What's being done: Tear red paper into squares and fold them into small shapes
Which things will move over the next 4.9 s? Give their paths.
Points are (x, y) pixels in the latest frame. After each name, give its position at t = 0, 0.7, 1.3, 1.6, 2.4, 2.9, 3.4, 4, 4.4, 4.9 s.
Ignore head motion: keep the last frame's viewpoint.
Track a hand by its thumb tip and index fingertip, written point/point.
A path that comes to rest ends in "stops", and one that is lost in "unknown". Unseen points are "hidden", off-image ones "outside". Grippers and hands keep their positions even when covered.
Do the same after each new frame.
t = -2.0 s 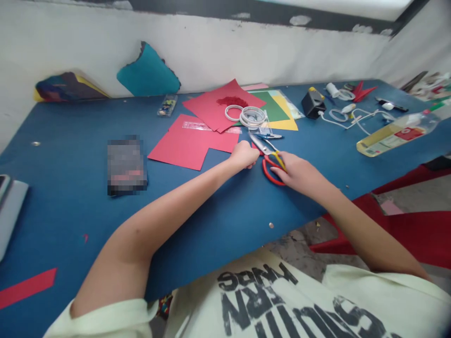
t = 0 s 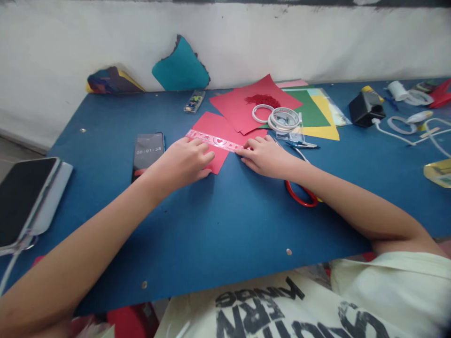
red paper sheet with a corner cut out: (215, 143) (217, 141) (214, 181) stops
clear plastic stencil ruler: (219, 142) (218, 143) (227, 174) stops
left hand: (210, 171)/(209, 165) (200, 157)/(204, 159) (224, 225)/(232, 206) (241, 228)/(245, 210) (241, 215)/(234, 194) (240, 215)/(234, 194) (240, 215)/(234, 194) (241, 215)/(236, 214) (235, 213)/(231, 229) (236, 212)/(229, 231)
right hand: (244, 159)/(237, 152) (246, 159)/(239, 154) (251, 183)/(239, 176) stops

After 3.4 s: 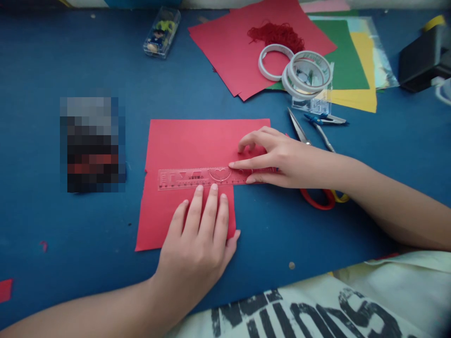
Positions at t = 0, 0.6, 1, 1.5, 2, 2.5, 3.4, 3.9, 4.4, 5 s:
clear plastic stencil ruler: (216, 177) (216, 176) (217, 177) (216, 177) (216, 177) (217, 177) (181, 181) (174, 182) stops
left hand: (233, 226)/(226, 198) (235, 227)/(228, 227) (227, 230)/(221, 251) (228, 229)/(218, 254) (231, 227)/(220, 244) (242, 236)/(223, 238) (180, 216)/(194, 188) (163, 221)/(180, 211) (163, 216)/(174, 194) (212, 226)/(199, 197)
right hand: (248, 179)/(232, 169) (249, 179)/(233, 170) (248, 180)/(233, 171) (248, 180)/(232, 171) (248, 180)/(232, 171) (249, 181)/(232, 170) (244, 177)/(230, 168) (235, 178)/(229, 169) (233, 179)/(229, 170) (232, 179)/(230, 171)

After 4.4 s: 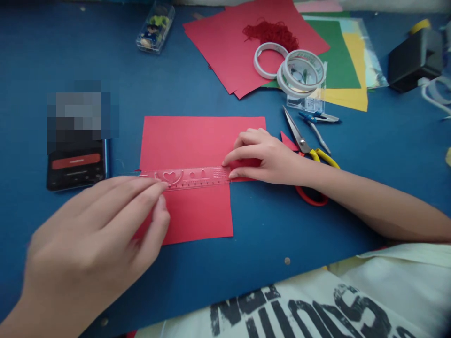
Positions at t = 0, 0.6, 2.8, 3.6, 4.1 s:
left hand: (157, 214)/(168, 191) (208, 223)/(195, 195) (170, 192)/(166, 166) (170, 189)/(155, 163) (166, 201)/(144, 179)

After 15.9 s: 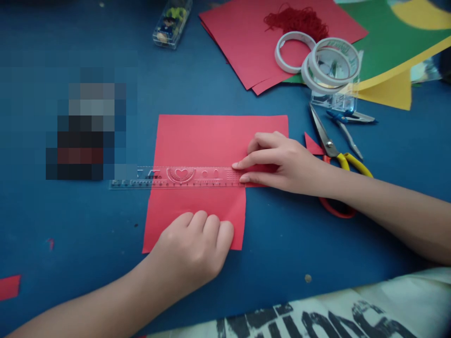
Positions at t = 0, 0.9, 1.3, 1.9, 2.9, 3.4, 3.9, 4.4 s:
left hand: (217, 229)/(213, 247) (223, 228)/(215, 245) (226, 224)/(217, 245) (226, 221)/(214, 242) (204, 209)/(190, 235) (199, 217)/(189, 246) (199, 220)/(192, 230) (197, 219)/(195, 215)
right hand: (242, 181)/(235, 170) (243, 179)/(235, 170) (243, 180)/(234, 170) (244, 180)/(235, 170) (243, 180)/(235, 171) (243, 179)/(235, 171) (243, 178)/(235, 172) (249, 178)/(223, 184)

